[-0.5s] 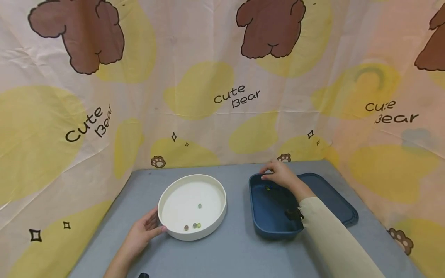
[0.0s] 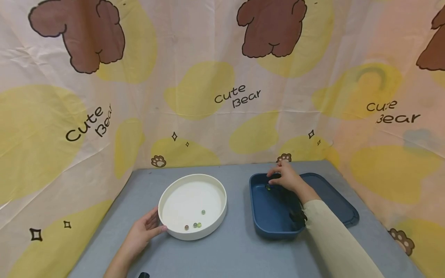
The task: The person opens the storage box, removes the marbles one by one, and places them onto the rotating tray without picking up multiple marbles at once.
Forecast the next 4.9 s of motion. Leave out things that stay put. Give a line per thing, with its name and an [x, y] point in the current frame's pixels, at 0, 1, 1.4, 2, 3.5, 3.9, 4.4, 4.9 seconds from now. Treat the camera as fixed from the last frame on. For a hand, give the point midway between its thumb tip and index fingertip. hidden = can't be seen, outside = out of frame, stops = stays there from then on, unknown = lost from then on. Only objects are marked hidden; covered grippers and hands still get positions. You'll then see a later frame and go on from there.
brownish glass marble: hidden hidden [275, 188] [271, 180] [225, 167] [210, 169] [197, 173] [194, 201]
right hand: [266, 180] [273, 187] [272, 189] [269, 180] [224, 170] [209, 171] [196, 177] [201, 174]

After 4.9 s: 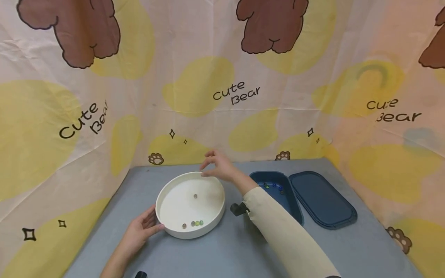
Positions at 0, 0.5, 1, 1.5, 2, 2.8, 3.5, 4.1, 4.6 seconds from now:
yellow-green glass marble: [268, 186] [268, 186] [268, 186] [268, 186] [268, 186] [268, 189] [267, 179] [262, 172] [250, 172]
right hand: [199, 172] [231, 168] [254, 169] [263, 175] [266, 185] [265, 190] [264, 180] [259, 173] [247, 173]

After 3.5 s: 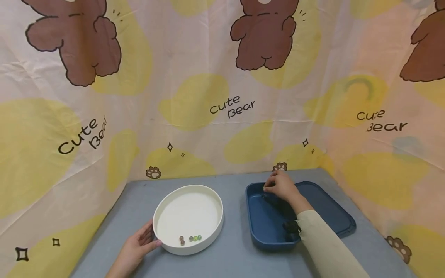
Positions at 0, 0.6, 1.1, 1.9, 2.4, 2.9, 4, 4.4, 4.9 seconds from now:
yellow-green glass marble: [264, 188] [258, 182] [247, 182] [222, 184] [206, 190] [196, 196] [191, 232] stops
right hand: [262, 190] [256, 183] [245, 183] [221, 186] [206, 192] [197, 198] [228, 183] [255, 184] [266, 188]

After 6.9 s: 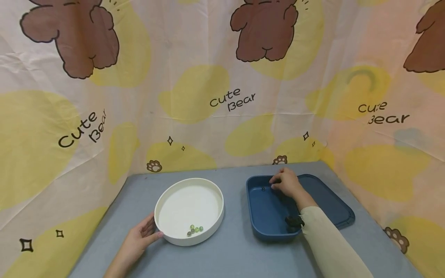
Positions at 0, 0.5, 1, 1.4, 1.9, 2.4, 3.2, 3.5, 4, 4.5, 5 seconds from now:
blue glass marble: [271, 185] [270, 180] [260, 177] [241, 180] [213, 186] [189, 196] [170, 220] stops
right hand: [269, 186] [268, 180] [257, 178] [239, 181] [213, 187] [190, 198] [219, 180] [242, 176] [260, 179] [259, 185] [260, 189]

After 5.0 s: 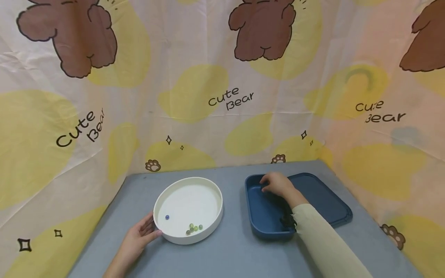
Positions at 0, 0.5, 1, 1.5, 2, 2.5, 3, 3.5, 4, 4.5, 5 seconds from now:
grey-green glass marble: [262, 188] [263, 190] [260, 189] [251, 183] [229, 181] [210, 184] [201, 186] [183, 233] stops
right hand: [259, 188] [260, 190] [257, 189] [248, 183] [225, 182] [207, 186] [197, 187] [191, 186] [200, 183] [222, 175] [245, 174]

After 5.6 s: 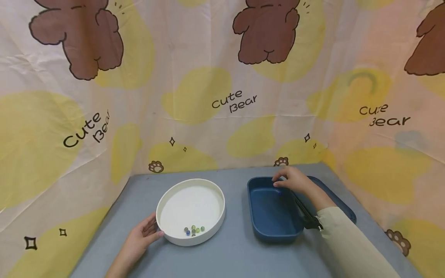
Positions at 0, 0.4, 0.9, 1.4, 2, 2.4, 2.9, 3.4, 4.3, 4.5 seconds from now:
blue glass marble: [281, 192] [281, 192] [281, 192] [280, 197] [281, 199] [279, 195] [281, 186] [271, 182] [239, 174] [231, 173]
right hand: [270, 184] [279, 190] [278, 196] [277, 199] [279, 201] [278, 197] [279, 187] [269, 184] [237, 175] [229, 174]

